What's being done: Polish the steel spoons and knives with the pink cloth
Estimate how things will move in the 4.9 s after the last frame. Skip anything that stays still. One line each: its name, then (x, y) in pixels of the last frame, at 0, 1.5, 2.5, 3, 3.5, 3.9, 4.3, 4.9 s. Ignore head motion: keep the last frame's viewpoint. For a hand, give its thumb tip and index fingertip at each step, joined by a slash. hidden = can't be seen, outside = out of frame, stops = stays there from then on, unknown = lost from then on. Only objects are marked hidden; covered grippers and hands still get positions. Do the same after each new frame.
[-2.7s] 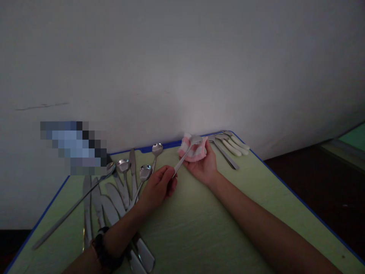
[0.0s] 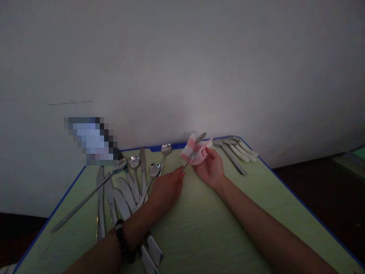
steel spoon: (193, 153) (191, 153) (195, 165) (191, 168) (188, 168) (187, 169) (187, 171) (184, 170)
pink and white cloth: (196, 151) (191, 152) (199, 151) (195, 153) (192, 153) (190, 154) (189, 156) (185, 155)
left hand: (181, 172)/(183, 170) (183, 176)/(184, 173) (185, 180)/(187, 176) (187, 178)/(184, 181) (187, 177)/(184, 181) (187, 177)/(185, 179) (187, 179)/(183, 183) (185, 181)/(179, 187)
right hand: (204, 146)/(200, 142) (193, 145)/(189, 147) (201, 142)/(197, 143) (195, 146)/(191, 152) unknown

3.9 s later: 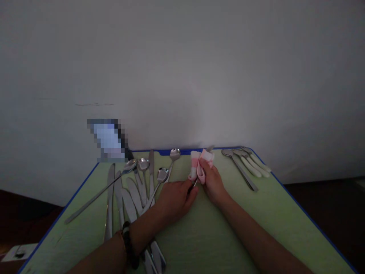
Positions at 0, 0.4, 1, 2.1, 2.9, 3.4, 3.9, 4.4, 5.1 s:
steel spoon: (197, 180) (197, 182) (193, 181) (199, 162) (195, 163) (194, 162) (201, 165) (199, 166) (198, 166)
left hand: (196, 188)/(193, 189) (196, 190)/(191, 193) (193, 192)/(187, 196) (190, 183)/(187, 184) (191, 187)/(188, 188) (189, 184)/(187, 184) (190, 185)/(187, 188) (191, 185)/(190, 185) (193, 187)/(190, 187)

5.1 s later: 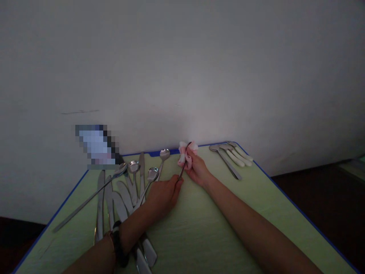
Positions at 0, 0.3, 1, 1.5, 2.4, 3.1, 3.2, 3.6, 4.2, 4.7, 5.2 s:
left hand: (181, 181)/(179, 183) (181, 182)/(179, 185) (182, 185)/(177, 191) (182, 184)/(177, 191) (179, 181)/(178, 183) (180, 181)/(177, 183) (180, 182)/(177, 185) (178, 179)/(176, 182) (177, 178)/(177, 178) (179, 181)/(178, 183) (180, 181)/(178, 183)
right hand: (186, 147)/(184, 146) (185, 148)/(183, 146) (192, 145)/(183, 145) (189, 144)/(182, 146) (179, 152)/(179, 152) (183, 153)/(184, 153) (183, 153)/(182, 153) (184, 151)/(183, 148) (190, 148)/(186, 145) (184, 151)/(181, 151) (186, 154)/(183, 153)

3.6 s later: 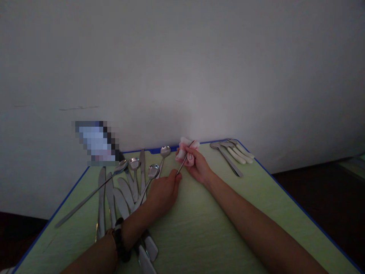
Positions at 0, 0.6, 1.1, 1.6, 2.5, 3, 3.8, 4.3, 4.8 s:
left hand: (179, 175)/(177, 178) (178, 174)/(178, 175) (180, 177)/(179, 180) (181, 178)/(179, 180) (181, 179)/(178, 181) (181, 179)/(178, 182) (184, 181)/(178, 188) stops

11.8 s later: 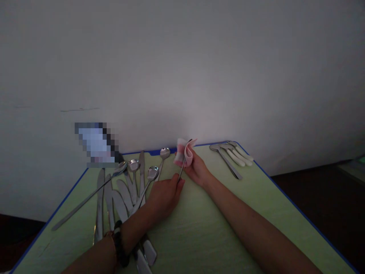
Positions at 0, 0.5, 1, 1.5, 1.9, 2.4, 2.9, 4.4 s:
left hand: (181, 180)/(178, 184) (181, 181)/(178, 185) (182, 180)/(179, 184) (181, 180)/(182, 173) (182, 181)/(180, 175) (182, 183)/(183, 180) (180, 180)/(179, 172) (177, 180)/(182, 175)
right hand: (186, 146)/(181, 146) (184, 147)/(182, 147) (196, 145)/(192, 145) (195, 143)/(185, 144) (184, 146)/(180, 150) (196, 144)/(191, 146) (184, 146)/(180, 150) (180, 150)/(172, 150)

